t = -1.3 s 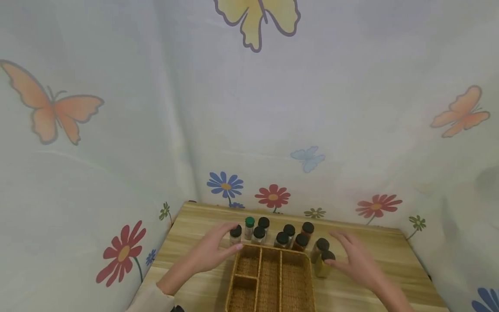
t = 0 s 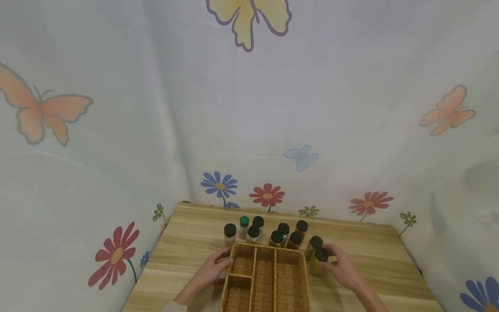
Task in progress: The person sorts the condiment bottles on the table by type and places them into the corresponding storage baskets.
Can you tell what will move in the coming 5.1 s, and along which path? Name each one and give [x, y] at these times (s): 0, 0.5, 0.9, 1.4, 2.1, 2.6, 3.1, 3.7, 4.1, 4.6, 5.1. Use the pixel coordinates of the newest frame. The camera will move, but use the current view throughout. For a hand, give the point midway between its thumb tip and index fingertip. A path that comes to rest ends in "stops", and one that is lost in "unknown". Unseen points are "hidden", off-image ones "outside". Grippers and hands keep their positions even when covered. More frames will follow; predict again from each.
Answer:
black-capped jar of yellow spice: [318, 262] [320, 263] [308, 252] [291, 262] stops
black-capped jar of brown spice: [313, 247] [313, 247] [313, 247] [313, 247] [313, 247] [313, 247] [313, 250] [313, 252] [314, 250] [294, 280] [292, 280]
right hand: [313, 251] [315, 255] [303, 245] [285, 253] [287, 251] [308, 236] [307, 239] [306, 244] [306, 245] [287, 269] [284, 270]

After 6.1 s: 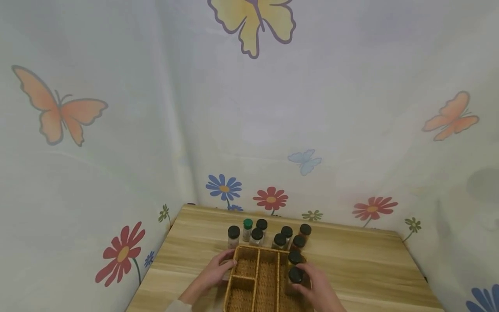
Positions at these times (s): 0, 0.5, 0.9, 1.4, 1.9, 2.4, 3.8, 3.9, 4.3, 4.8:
black-capped jar of dark red spice: [297, 244] [297, 244] [298, 244] [297, 244] [312, 240] [305, 278] [297, 296] stops
right hand: [287, 274] [301, 245] [294, 238] [291, 239] [306, 232] [300, 269] [293, 280] [297, 270] [304, 234] [300, 225]

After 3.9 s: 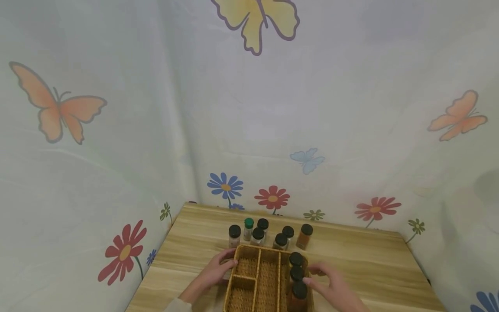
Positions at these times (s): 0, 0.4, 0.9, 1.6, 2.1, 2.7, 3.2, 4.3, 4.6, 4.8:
black-capped jar of orange spice: [304, 236] [304, 236] [304, 236] [304, 236] [308, 237] [313, 260] [309, 297] [303, 307] stops
right hand: [299, 270] [306, 234] [302, 225] [299, 228] [302, 230] [307, 252] [302, 287] unknown

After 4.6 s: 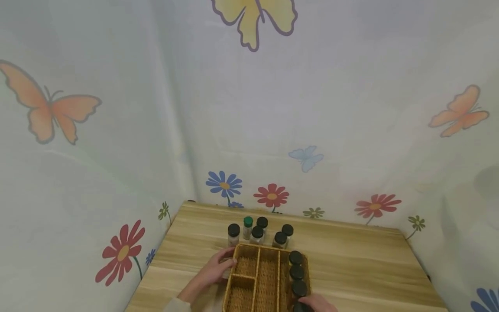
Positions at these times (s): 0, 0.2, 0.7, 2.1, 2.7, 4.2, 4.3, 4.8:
black-capped jar of white seasoning: [287, 232] [287, 232] [287, 232] [287, 232] [290, 236] [300, 225] [293, 228] [270, 256]
right hand: [293, 304] [293, 304] [294, 302] [283, 227] [283, 231] [293, 220] [288, 223] [264, 248]

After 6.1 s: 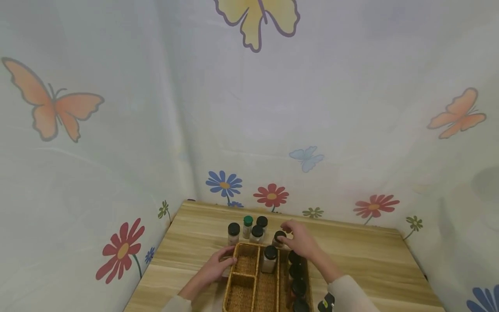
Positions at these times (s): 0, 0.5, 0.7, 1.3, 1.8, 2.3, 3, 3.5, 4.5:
black-capped jar of gray-green spice: [279, 238] [279, 239] [280, 238] [284, 233] [271, 270] [269, 276] stops
right hand: [273, 232] [274, 236] [274, 235] [281, 227] [266, 260] [262, 267] [271, 256] [302, 247] [301, 257]

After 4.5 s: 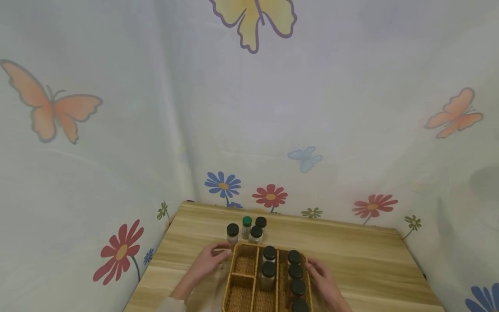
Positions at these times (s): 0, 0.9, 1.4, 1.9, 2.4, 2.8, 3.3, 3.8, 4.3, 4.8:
black-capped jar of pale pink seasoning: [232, 235] [232, 235] [229, 223] [242, 252] [245, 258] stops
left hand: [227, 243] [230, 225] [229, 213] [242, 242] [243, 248] [244, 250] [243, 250] [243, 251] [243, 237] [242, 220]

